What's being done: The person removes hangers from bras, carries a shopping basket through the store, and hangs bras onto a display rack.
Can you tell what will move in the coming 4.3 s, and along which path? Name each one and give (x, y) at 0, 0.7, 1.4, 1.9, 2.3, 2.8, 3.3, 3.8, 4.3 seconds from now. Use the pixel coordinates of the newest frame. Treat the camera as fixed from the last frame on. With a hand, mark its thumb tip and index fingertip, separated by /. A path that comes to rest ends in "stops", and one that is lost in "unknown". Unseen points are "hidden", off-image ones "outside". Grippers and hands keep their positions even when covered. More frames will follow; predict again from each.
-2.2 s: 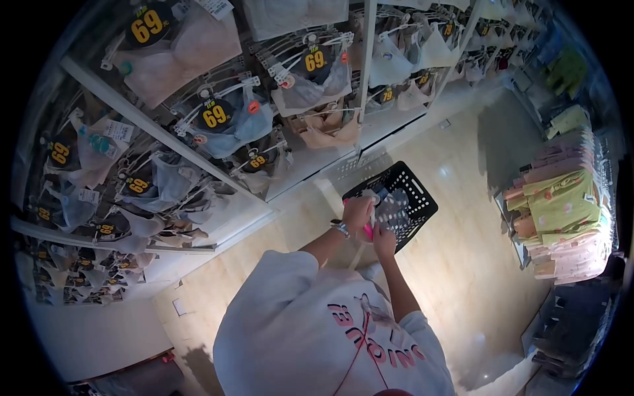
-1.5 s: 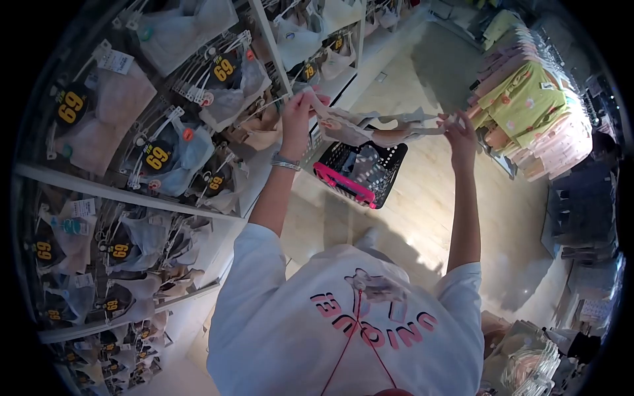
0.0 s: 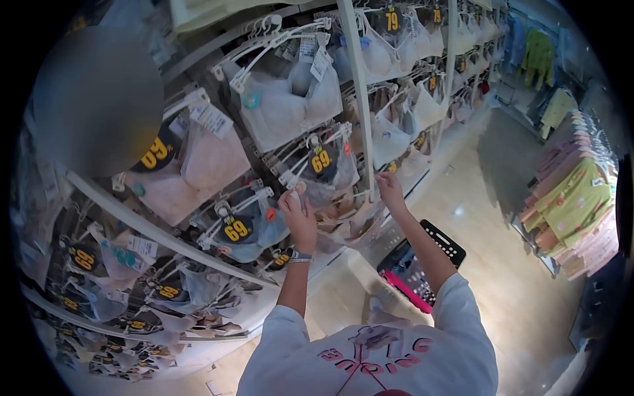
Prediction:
pale grey and beige bra: (347, 220) (330, 182) (343, 194) (371, 243) (388, 274) (408, 372) (468, 376) outside (413, 379)
white plastic clip hanger: (315, 156) (310, 140) (338, 156) (381, 203) (408, 262) (464, 355) (490, 384) outside outside
left hand: (305, 200)/(293, 193) (294, 162)/(290, 162) (308, 169)/(308, 170) (336, 219)/(342, 214) (365, 244)/(375, 234) (415, 326)/(426, 322) (468, 340)/(479, 332) (467, 370)/(478, 365) (438, 359)/(445, 358)
right hand: (377, 177)/(378, 176) (332, 131)/(335, 124) (370, 155)/(375, 151) (411, 219)/(418, 220) (433, 277)/(442, 278) (478, 357)/(486, 360) (491, 381)/(496, 385) outside (446, 395)/(438, 391)

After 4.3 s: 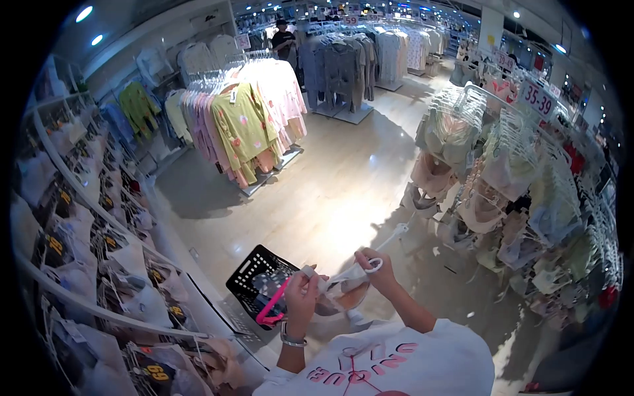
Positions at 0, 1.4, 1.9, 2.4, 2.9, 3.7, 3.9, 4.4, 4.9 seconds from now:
pale grey and beige bra: (342, 294) (353, 306) (357, 307) (369, 311) (369, 299) (364, 305) (364, 300) (355, 295) (339, 313)
white plastic clip hanger: (361, 261) (370, 266) (375, 266) (381, 270) (384, 261) (378, 265) (377, 262) (357, 234) (344, 237)
left hand: (316, 276)/(316, 270) (351, 277)/(358, 272) (359, 276)/(365, 277) (365, 282)/(373, 279) (345, 273)/(351, 278) (355, 278)/(361, 282) (350, 277)/(354, 282) (330, 267)/(333, 270) (322, 269)/(321, 268)
right hand: (356, 255)/(357, 263) (379, 243)/(376, 256) (384, 244)/(379, 257) (389, 248)/(385, 263) (398, 236)/(393, 250) (388, 237)/(385, 253) (383, 238)/(383, 254) (357, 263)/(378, 236) (331, 298)/(332, 287)

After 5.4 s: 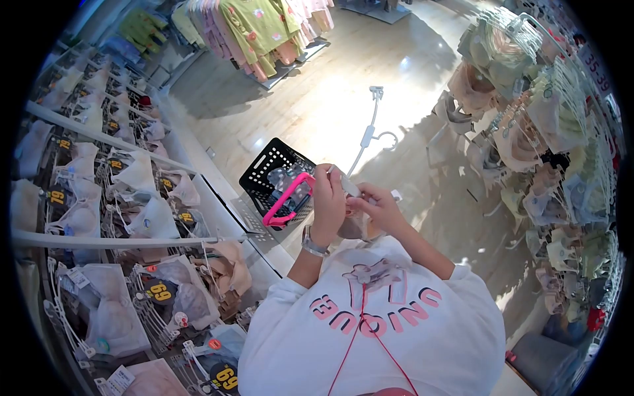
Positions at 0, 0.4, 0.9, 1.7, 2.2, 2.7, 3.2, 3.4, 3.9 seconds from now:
pale grey and beige bra: (357, 220) (369, 206) (361, 213) (370, 214) (364, 223) (363, 208) (377, 219) stops
white plastic clip hanger: (367, 138) (385, 148) (367, 131) (376, 148) (378, 147) (395, 144) (392, 150) (393, 151) (402, 151)
left hand: (336, 169)/(336, 171) (343, 171)/(349, 179) (333, 169)/(341, 173) (358, 191)/(360, 193) (362, 188)/(366, 192) (363, 189)/(368, 193) (358, 197)/(367, 197) (357, 201)/(369, 200) (371, 210)/(366, 193)
right hand: (351, 201)/(350, 197) (373, 180)/(369, 185) (359, 189)/(358, 196) (365, 172)/(359, 182) (366, 172)/(354, 176) (380, 166)/(365, 168) (383, 157)/(373, 179) (384, 158)/(377, 184) (392, 152)/(379, 176)

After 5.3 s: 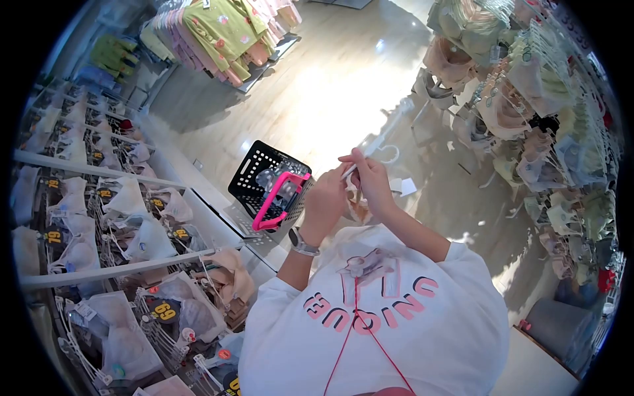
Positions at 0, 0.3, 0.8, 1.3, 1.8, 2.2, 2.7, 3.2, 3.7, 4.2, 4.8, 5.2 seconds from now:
pale grey and beige bra: (359, 206) (342, 207) (325, 202) (333, 204) (336, 204) (341, 201) (341, 206) (343, 222) (351, 221) (356, 220) (342, 224) (348, 227)
white plastic clip hanger: (374, 147) (339, 149) (301, 148) (317, 161) (316, 166) (331, 165) (347, 181) (355, 199) (365, 204) (374, 205) (349, 205) (339, 189)
left hand: (342, 183)/(345, 169) (309, 174)/(315, 172) (267, 183)/(274, 180) (272, 198)/(280, 193) (273, 198)/(279, 192) (284, 196)/(290, 190) (294, 200)/(301, 190) (301, 213)/(306, 202) (307, 213)/(313, 204) (315, 212)/(324, 201) (288, 214)/(295, 205) (279, 203)/(283, 196)
right hand: (355, 152)/(343, 162) (369, 178)/(364, 170) (399, 188)/(390, 181) (419, 153)/(417, 147) (411, 175)/(401, 163) (408, 158)/(405, 151) (395, 151)/(397, 148) (394, 161)/(397, 162) (407, 174)/(411, 177) (407, 193)/(410, 195) (407, 180)/(404, 190) (420, 162)/(405, 170)

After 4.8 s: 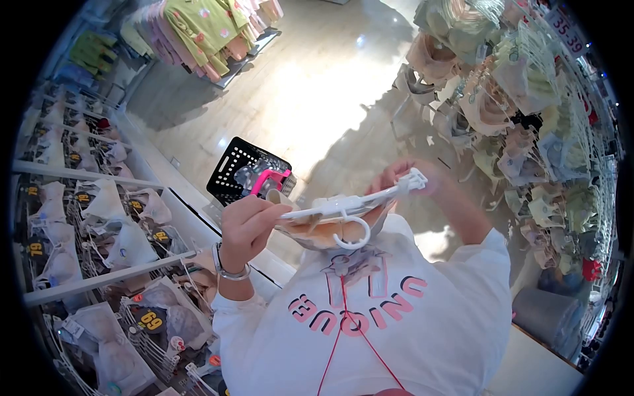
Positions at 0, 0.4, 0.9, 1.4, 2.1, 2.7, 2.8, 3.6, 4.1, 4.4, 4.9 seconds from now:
pale grey and beige bra: (335, 226) (341, 228) (334, 199) (281, 185) (242, 208) (180, 257) (174, 263) (164, 287) (167, 297) (178, 293) (165, 295)
white plastic clip hanger: (342, 206) (331, 190) (328, 164) (271, 163) (207, 205) (167, 258) (162, 265) (156, 293) (155, 302) (162, 295) (143, 303)
left hand: (278, 217)/(285, 208) (266, 205)/(272, 198) (270, 200)/(279, 196) (234, 203)/(236, 196) (222, 267)/(207, 262) (157, 346)/(153, 342) (154, 349)/(151, 346) (157, 345)/(158, 350) stops
right hand: (400, 179)/(395, 188) (414, 161)/(398, 168) (383, 157)/(383, 136) (309, 128)/(303, 124) (207, 146)/(205, 147) (149, 221)/(150, 223) (144, 231)/(145, 233) (131, 268)/(133, 268) (134, 280)/(136, 281) (145, 277)/(146, 278) (121, 279)/(123, 280)

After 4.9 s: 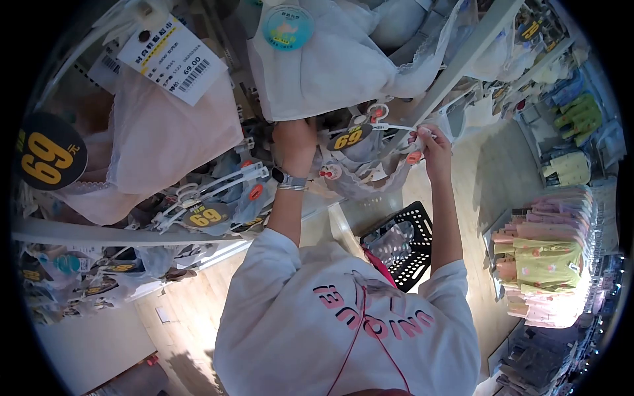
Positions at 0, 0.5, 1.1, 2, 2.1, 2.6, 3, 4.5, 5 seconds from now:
black shopping basket with pink handle: (398, 247) (398, 247) (398, 247) (400, 249) (400, 249) (398, 247) (393, 249) (365, 275) (366, 275)
pale grey and beige bra: (369, 176) (363, 171) (338, 171) (328, 166) (331, 167) stops
white plastic clip hanger: (373, 127) (363, 122) (331, 120) (340, 121) stops
left hand: (312, 113)/(301, 107) (322, 140)/(315, 130) (301, 136)/(261, 128) (354, 201)/(345, 180) (359, 205)/(354, 185) (403, 288)/(393, 286) (392, 299)/(377, 298) (324, 341)/(315, 337) (327, 339)/(319, 336)
right hand: (422, 130)/(418, 128) (418, 118)/(414, 115) (381, 118)/(386, 103) (379, 265)/(382, 263) (378, 264)/(383, 265) (400, 295)/(396, 299) (395, 305)/(387, 315) (333, 345)/(331, 349) (337, 345)/(335, 346)

